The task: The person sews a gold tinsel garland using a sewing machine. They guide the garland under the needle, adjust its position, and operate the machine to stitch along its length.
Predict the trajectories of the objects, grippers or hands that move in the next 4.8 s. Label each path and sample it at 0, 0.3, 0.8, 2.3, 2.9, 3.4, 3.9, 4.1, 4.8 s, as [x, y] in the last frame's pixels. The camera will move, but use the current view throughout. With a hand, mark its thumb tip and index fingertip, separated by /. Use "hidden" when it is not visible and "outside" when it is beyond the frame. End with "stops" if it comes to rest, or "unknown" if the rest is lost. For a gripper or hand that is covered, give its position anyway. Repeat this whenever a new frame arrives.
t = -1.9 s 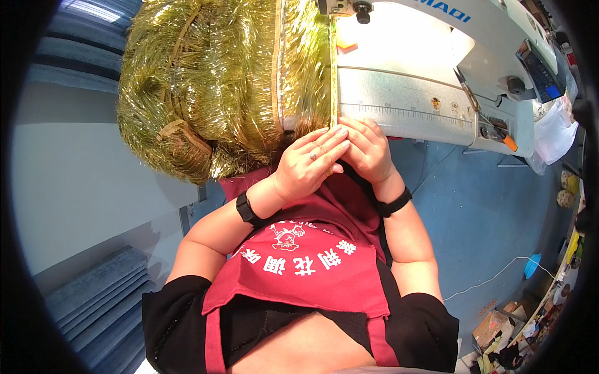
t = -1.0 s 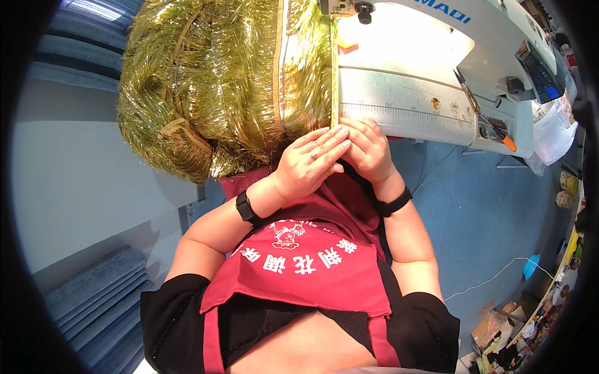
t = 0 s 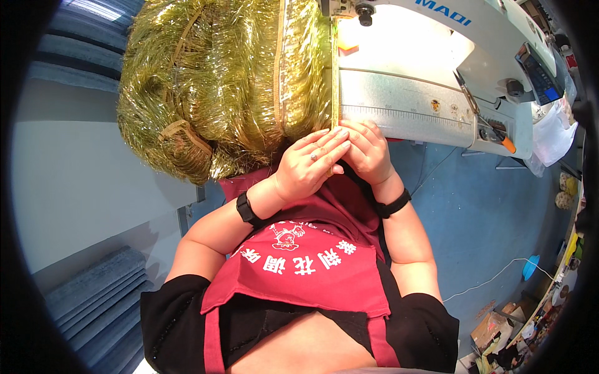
narrow gold glitter ribbon: [336, 95] [336, 95] [336, 91] [326, 75] stops
left hand: [342, 169]/[347, 143] [343, 168]/[348, 142] [342, 164]/[348, 137] [319, 130]/[332, 107] [318, 127]/[331, 102] [317, 124]/[327, 102] [317, 124]/[326, 99] [316, 124]/[325, 98] [320, 126]/[331, 101]
right hand: [339, 148]/[342, 137] [342, 147]/[342, 137] [342, 143]/[340, 133] [388, 96]/[382, 81] [336, 83]/[328, 76] [338, 90]/[329, 79] [335, 89]/[328, 82] [341, 96]/[334, 86] [357, 105]/[357, 93]

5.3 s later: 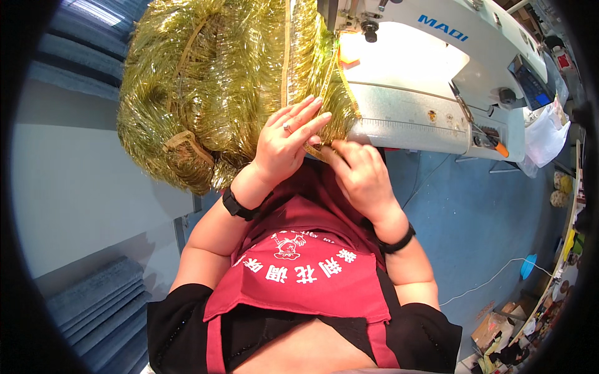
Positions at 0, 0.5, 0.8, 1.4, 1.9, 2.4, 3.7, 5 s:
narrow gold glitter ribbon: [326, 84] [330, 84] [330, 87] [334, 94] [336, 91] [336, 87] [332, 107] [346, 111]
left hand: [319, 136]/[330, 114] [322, 137]/[336, 114] [324, 138]/[338, 116] [331, 140]/[347, 121] [320, 136]/[338, 113] [319, 131]/[335, 112] [335, 66]/[326, 60] [323, 84]/[330, 70]
right hand: [336, 167]/[332, 153] [370, 126]/[369, 113] [355, 131]/[351, 117] [345, 136]/[348, 127] [345, 136]/[344, 127] [347, 137]/[344, 119] [352, 78]/[347, 67] [343, 86]/[339, 80]

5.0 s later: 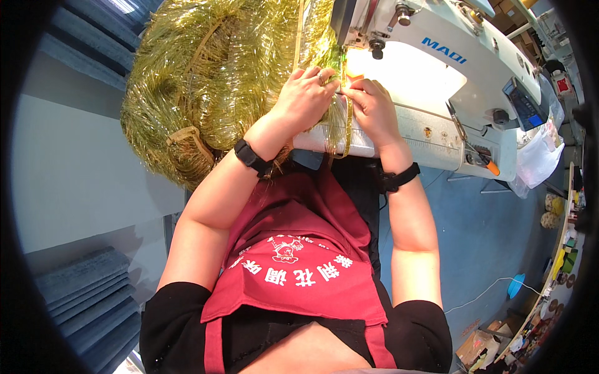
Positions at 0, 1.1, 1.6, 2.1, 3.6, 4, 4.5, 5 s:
gold tinsel garland: [229, 89] [228, 85] [228, 77] [227, 74] [229, 80] [228, 74] [228, 91] [242, 80]
narrow gold glitter ribbon: [348, 123] [337, 124] [338, 125] [342, 124] [350, 128] [340, 126] [319, 126] [338, 169]
left hand: [328, 95]/[336, 83] [331, 93]/[336, 73] [320, 73]/[334, 65] [315, 72]/[334, 61] [326, 75]/[340, 62] [302, 74]/[311, 63] [295, 129]/[309, 117] [329, 108]/[335, 113]
right hand: [347, 100]/[344, 93] [344, 100]/[342, 90] [345, 100]/[344, 92] [344, 98]/[344, 89] [350, 103]/[348, 86] [339, 112]/[329, 92] [329, 167]/[315, 153] [391, 167]/[384, 154]

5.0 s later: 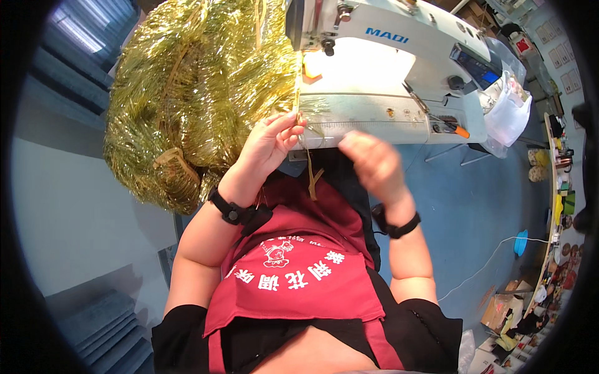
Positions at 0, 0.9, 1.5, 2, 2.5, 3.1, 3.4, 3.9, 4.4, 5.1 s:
gold tinsel garland: [206, 101] [199, 108] [191, 109] [187, 113] [187, 110] [178, 111] [157, 108] [191, 100] [221, 87] [158, 97]
narrow gold glitter ribbon: [310, 168] [310, 132] [310, 140] [313, 142] [310, 141] [301, 136] [255, 140] [270, 92] [289, 122] [285, 99]
small black thread snips: [416, 97] [349, 116] [313, 122] [313, 124] [338, 116] [407, 131] [475, 177] [438, 151] [419, 161] [402, 156]
left hand: [289, 113]/[296, 116] [303, 119]/[307, 119] [301, 119]/[301, 123] [305, 123]/[304, 127] [305, 123]/[308, 126] [298, 121]/[303, 128] [229, 63]/[239, 66] outside outside [279, 55]/[283, 53]
right hand: [359, 155]/[350, 144] [349, 120]/[349, 114] [311, 129]/[316, 124] [313, 128]/[315, 125] [324, 116]/[324, 112] [397, 128]/[400, 126] [469, 175]/[479, 164] [431, 147]/[435, 143] [421, 156]/[423, 154] [399, 157]/[401, 150]

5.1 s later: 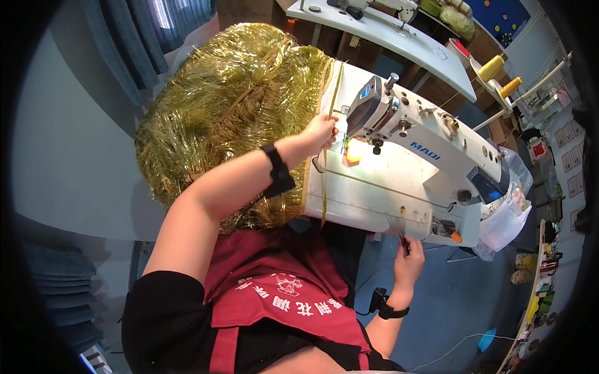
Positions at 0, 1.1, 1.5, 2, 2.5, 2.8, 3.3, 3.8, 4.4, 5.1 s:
narrow gold glitter ribbon: [325, 164] [323, 167] [318, 167] [323, 172] [324, 173] [327, 167] [321, 174] [321, 174] [320, 173] [315, 222]
small black thread snips: [404, 245] [379, 237] [363, 237] [332, 229] [325, 231] [327, 224] [339, 215] [320, 203] [365, 199] [407, 193]
left hand: [334, 123]/[338, 122] [310, 220]/[316, 232] [302, 222]/[311, 224] [306, 237]/[311, 244] [302, 240]/[314, 235] [312, 223]/[319, 223] [312, 217]/[318, 218] [312, 214]/[319, 218] [310, 215]/[318, 218] [313, 226]/[318, 227]
right hand: [401, 243]/[405, 238] [374, 238]/[368, 236] [355, 234]/[352, 232] [319, 227]/[321, 225] [312, 228]/[313, 230] [315, 221]/[316, 225] [334, 211]/[336, 219] [312, 200]/[329, 214] [306, 203]/[326, 216] [400, 197]/[408, 194]

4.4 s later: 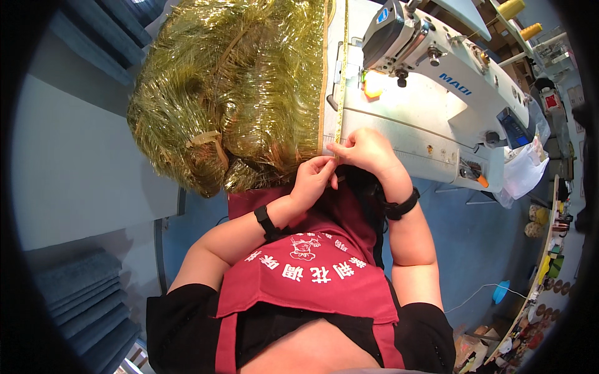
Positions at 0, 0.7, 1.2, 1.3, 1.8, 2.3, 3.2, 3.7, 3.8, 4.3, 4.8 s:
gold tinsel garland: [229, 95] [229, 95] [229, 95] [229, 95] [229, 95] [210, 84] [201, 89] stops
narrow gold glitter ribbon: [340, 114] [340, 166] [361, 191] [363, 195] [352, 177] [352, 157] [321, 139] [321, 152] [321, 153] [328, 141] [349, 149]
small black thread snips: [389, 138] [430, 132] [452, 132] [457, 136] stops
left hand: [333, 159]/[342, 162] [339, 171]/[344, 171] [351, 192]/[358, 189] [352, 193]/[358, 192] [334, 162]/[331, 158] [252, 134]/[253, 122] [232, 125]/[226, 125] [225, 122]/[220, 123] [228, 123]/[222, 124] [232, 124]/[222, 114] [227, 125]/[215, 111]
right hand: [329, 148]/[350, 159] [424, 135]/[431, 133] [447, 135]/[451, 122] [416, 142]/[420, 130] [366, 189]/[364, 193] [410, 177]/[414, 176] [415, 154]/[417, 152] [405, 186]/[406, 176] [406, 188]/[406, 179] [429, 162]/[428, 159] [432, 168]/[432, 164]

